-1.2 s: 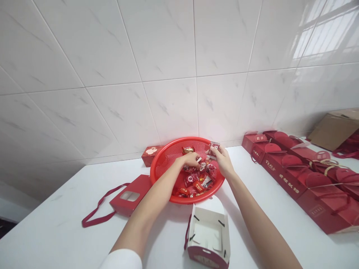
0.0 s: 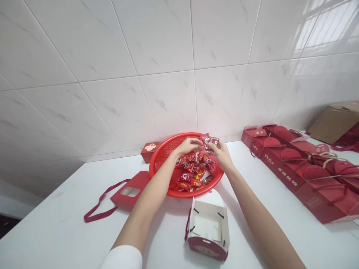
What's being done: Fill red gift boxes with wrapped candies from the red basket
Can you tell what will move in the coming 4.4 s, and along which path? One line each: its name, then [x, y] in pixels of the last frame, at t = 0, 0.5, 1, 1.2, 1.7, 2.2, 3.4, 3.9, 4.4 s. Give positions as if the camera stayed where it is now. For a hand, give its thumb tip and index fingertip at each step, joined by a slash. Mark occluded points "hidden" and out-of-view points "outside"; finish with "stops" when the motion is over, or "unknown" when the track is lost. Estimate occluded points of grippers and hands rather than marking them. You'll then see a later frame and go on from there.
bunch of red wrapped candies: [210, 143] [211, 143] [211, 144] [211, 145] [210, 145] [210, 145] [212, 144] [211, 143] [221, 138]
left hand: [200, 150]/[204, 147] [194, 166]/[196, 162] [197, 169]/[193, 165] [197, 163]/[197, 160] [196, 187]/[196, 179] [198, 190]/[196, 183] [200, 150]/[202, 148] [200, 139]/[198, 137] [203, 146]/[203, 136]
right hand: [207, 142]/[208, 141] [210, 141]/[211, 142] [209, 143]/[211, 143] [209, 143]/[210, 143] [208, 144]/[209, 144] [208, 144]/[208, 143] [211, 142]/[212, 144] [209, 140]/[209, 140] [224, 132]/[222, 134]

